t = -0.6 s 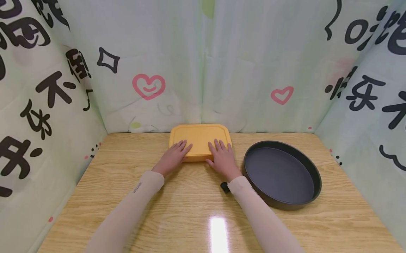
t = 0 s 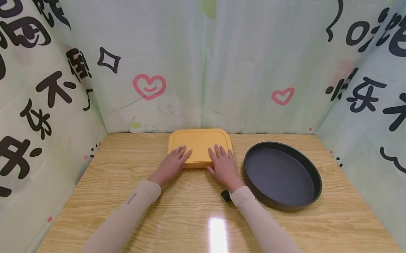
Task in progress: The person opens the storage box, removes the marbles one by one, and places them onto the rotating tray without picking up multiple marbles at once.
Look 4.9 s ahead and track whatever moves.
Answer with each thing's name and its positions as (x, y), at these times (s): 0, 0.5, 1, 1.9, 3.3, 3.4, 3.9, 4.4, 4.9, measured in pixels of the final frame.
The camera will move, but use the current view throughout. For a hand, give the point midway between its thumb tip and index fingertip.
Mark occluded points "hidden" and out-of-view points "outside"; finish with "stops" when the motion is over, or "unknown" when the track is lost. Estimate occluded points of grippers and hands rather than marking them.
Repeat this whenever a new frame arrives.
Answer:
yellow storage box: (199, 164) (199, 170) (199, 175) (197, 167) (200, 173) (199, 173) (199, 172) (200, 170) (203, 171)
yellow box lid: (200, 145) (198, 150) (195, 154) (196, 157) (201, 163) stops
left hand: (195, 157) (194, 163) (194, 171) (189, 147) (189, 168) (189, 169) (193, 172) (205, 175) (212, 185)

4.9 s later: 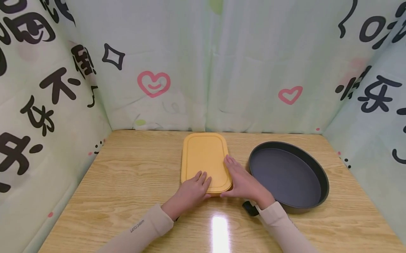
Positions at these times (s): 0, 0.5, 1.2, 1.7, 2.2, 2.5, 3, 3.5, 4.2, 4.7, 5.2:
yellow box lid: (206, 162) (206, 161) (207, 159) (206, 156) (206, 151) (205, 145) (193, 132) (167, 136) (146, 144) (137, 150) (142, 159)
left hand: (216, 185) (217, 186) (216, 180) (213, 173) (214, 162) (211, 153) (188, 144) (163, 149) (141, 154) (124, 159) (130, 178)

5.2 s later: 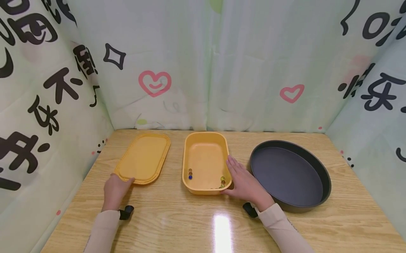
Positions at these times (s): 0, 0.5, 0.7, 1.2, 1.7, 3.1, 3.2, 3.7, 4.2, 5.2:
left hand: (132, 177) (136, 180) (139, 172) (171, 158) (191, 161) (192, 147) (192, 145) (194, 139) stops

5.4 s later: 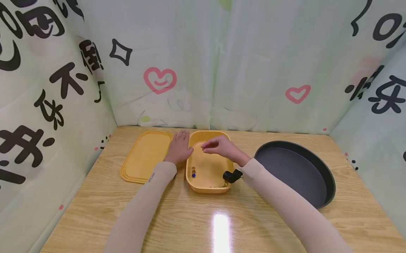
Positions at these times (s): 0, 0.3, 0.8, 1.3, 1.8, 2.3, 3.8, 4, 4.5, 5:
amber glass marble: (193, 169) (193, 169) (193, 169) (194, 169) (193, 169) (194, 167) (243, 146) (257, 146) (276, 147) (279, 153)
right hand: (208, 150) (204, 154) (201, 163) (199, 166) (199, 169) (200, 166) (247, 146) (260, 146) (279, 146) (282, 152)

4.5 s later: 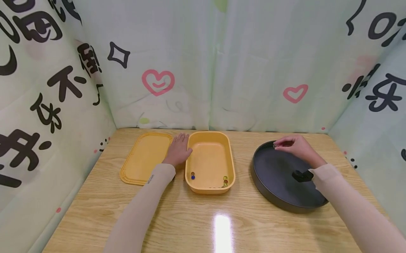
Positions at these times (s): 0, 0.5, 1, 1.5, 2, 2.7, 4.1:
amber glass marble: (275, 147) (278, 153) (279, 156) (282, 154) stops
right hand: (278, 146) (281, 152) (283, 154) (285, 153) (287, 153) (288, 151) (227, 144)

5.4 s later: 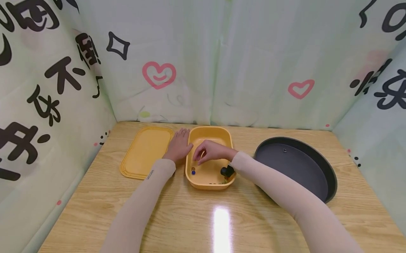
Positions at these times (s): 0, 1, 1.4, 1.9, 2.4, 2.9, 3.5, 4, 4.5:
amber glass marble: (193, 169) (193, 170) (195, 172) (196, 172) (196, 170) (198, 161) (213, 148) (239, 142) (263, 137)
right hand: (202, 161) (199, 169) (201, 172) (201, 172) (201, 169) (203, 160) (218, 149) (243, 143) (266, 139)

